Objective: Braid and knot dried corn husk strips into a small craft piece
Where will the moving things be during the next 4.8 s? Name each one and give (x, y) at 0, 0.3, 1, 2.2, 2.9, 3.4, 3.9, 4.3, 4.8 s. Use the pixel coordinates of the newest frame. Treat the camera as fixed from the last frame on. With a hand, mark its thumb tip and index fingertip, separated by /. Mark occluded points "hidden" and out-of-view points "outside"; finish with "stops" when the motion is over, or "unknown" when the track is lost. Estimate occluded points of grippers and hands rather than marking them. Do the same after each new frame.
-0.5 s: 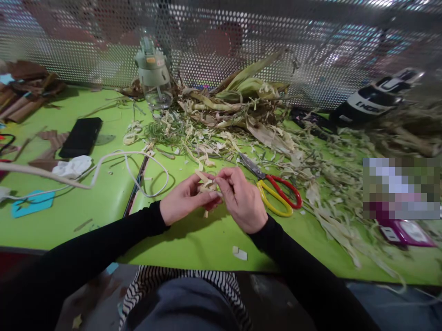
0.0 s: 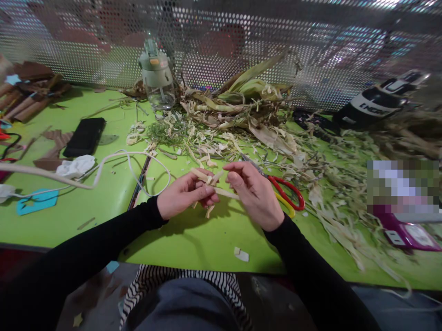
knotted corn husk strips: (211, 181) (213, 193) (214, 199) (208, 179) (216, 188) (219, 194) (213, 184) (217, 187) (213, 195)
left hand: (218, 189)/(213, 180) (230, 204)/(226, 210) (218, 183)/(222, 198) (214, 184)/(212, 174) (220, 189)/(217, 204) (220, 189)/(220, 190) (209, 180)/(204, 181) (212, 186)/(206, 189) (211, 188)/(196, 203)
right hand: (227, 174)/(223, 172) (213, 189)/(209, 187) (218, 185)/(224, 196) (215, 180)/(228, 199) (221, 178)/(216, 184) (226, 174)/(223, 181) (213, 188)/(214, 177) (210, 194)/(205, 183) (214, 192)/(210, 197)

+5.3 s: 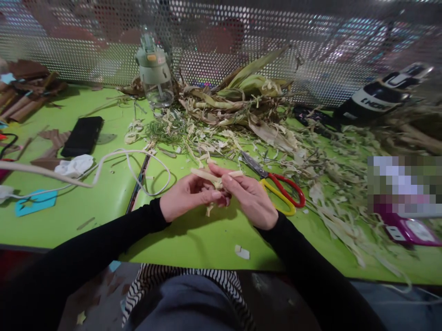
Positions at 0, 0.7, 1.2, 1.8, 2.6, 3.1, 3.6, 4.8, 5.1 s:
knotted corn husk strips: (217, 182) (211, 182) (209, 181) (218, 197) (214, 187) (215, 188) (209, 183) (208, 181) (214, 190)
left hand: (223, 191)/(222, 186) (219, 185)/(216, 189) (216, 185)/(213, 188) (223, 197)/(220, 210) (218, 193)/(223, 197) (220, 191)/(221, 203) (217, 182)/(216, 196) (218, 183)/(214, 188) (221, 191)/(219, 202)
right hand: (221, 176)/(206, 167) (218, 181)/(218, 193) (223, 185)/(234, 204) (224, 186)/(222, 195) (221, 183)/(224, 189) (221, 179)/(228, 199) (217, 184)/(218, 182) (224, 183)/(218, 192) (216, 187)/(214, 191)

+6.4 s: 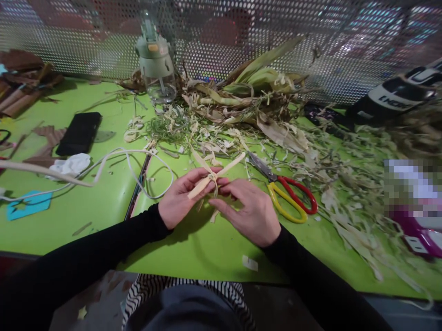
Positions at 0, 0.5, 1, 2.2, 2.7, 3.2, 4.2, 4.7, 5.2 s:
knotted corn husk strips: (213, 177) (215, 180) (212, 178) (212, 179) (215, 181) (214, 180) (209, 179) (206, 185) (213, 185)
left hand: (218, 182)/(223, 171) (219, 182)/(221, 178) (214, 182)/(218, 176) (216, 177)/(216, 179) (215, 178)/(212, 177) (220, 184)/(214, 170) (215, 180)/(212, 173) (215, 193)/(217, 187) (226, 193)/(221, 186)
right hand: (213, 196)/(220, 198) (218, 203)/(221, 216) (227, 189)/(223, 185) (213, 201)/(199, 200) (225, 187)/(223, 188) (216, 193)/(218, 191) (223, 185)/(227, 174) (215, 195)/(210, 195) (220, 186)/(230, 186)

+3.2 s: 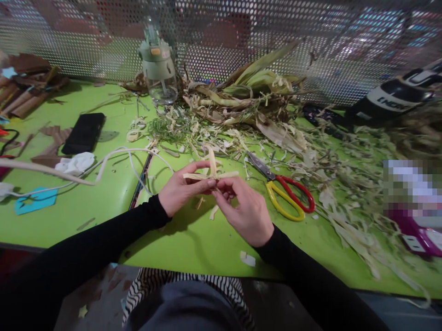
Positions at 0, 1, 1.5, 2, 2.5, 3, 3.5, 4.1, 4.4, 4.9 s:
knotted corn husk strips: (213, 177) (209, 177) (206, 182) (212, 182) (213, 182) (211, 188) (218, 186) (219, 189) (217, 199) (217, 196)
left hand: (220, 181)/(214, 169) (214, 177)/(212, 171) (214, 191)/(217, 184) (225, 190)/(221, 183) (222, 187)/(221, 187) (219, 195)/(214, 190) (220, 194)/(218, 197) (220, 196)/(218, 201) (222, 195)/(218, 198) (222, 201)/(221, 198)
right hand: (216, 191)/(217, 189) (223, 182)/(227, 172) (215, 193)/(210, 192) (220, 183)/(229, 184) (222, 185)/(219, 182) (219, 191)/(214, 190) (223, 184)/(215, 175) (220, 188)/(211, 186) (222, 195)/(220, 196) (221, 198)/(220, 201)

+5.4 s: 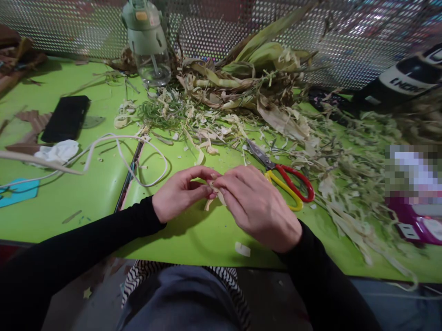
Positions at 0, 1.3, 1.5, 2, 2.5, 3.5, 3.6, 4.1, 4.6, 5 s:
knotted corn husk strips: (213, 188) (213, 175) (214, 174) (217, 177) (211, 180) (216, 199) (217, 201) (218, 216) (215, 188) (217, 188)
left hand: (218, 189)/(219, 180) (213, 179)/(207, 169) (209, 180)/(207, 178) (215, 183)/(216, 183) (221, 187)/(219, 180) (216, 208)/(213, 210) (220, 204)/(217, 211) (235, 215)/(220, 227) (221, 178)/(216, 191) (222, 183)/(221, 193)
right hand: (223, 188)/(215, 188) (220, 179)/(221, 176) (224, 175)/(226, 176) (227, 171)/(227, 173) (221, 175)/(221, 176) (217, 182)/(209, 173) (213, 187)/(209, 183) (207, 182)/(209, 190) (216, 176)/(229, 192) (224, 172)/(233, 188)

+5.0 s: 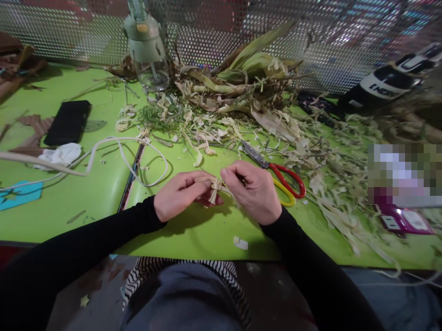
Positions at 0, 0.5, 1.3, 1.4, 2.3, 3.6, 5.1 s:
knotted corn husk strips: (215, 186) (209, 168) (214, 175) (212, 174) (215, 192) (218, 189) (211, 169)
left hand: (221, 181)/(220, 190) (215, 176)/(214, 162) (215, 176)/(214, 167) (214, 174)/(212, 166) (216, 200)/(221, 191) (223, 186)/(223, 195) (213, 170)/(214, 170)
right hand: (222, 170)/(230, 185) (213, 179)/(210, 182) (208, 194)/(216, 207) (206, 193)/(214, 205) (217, 178)/(224, 187) (222, 168)/(219, 183) (221, 176)/(224, 191)

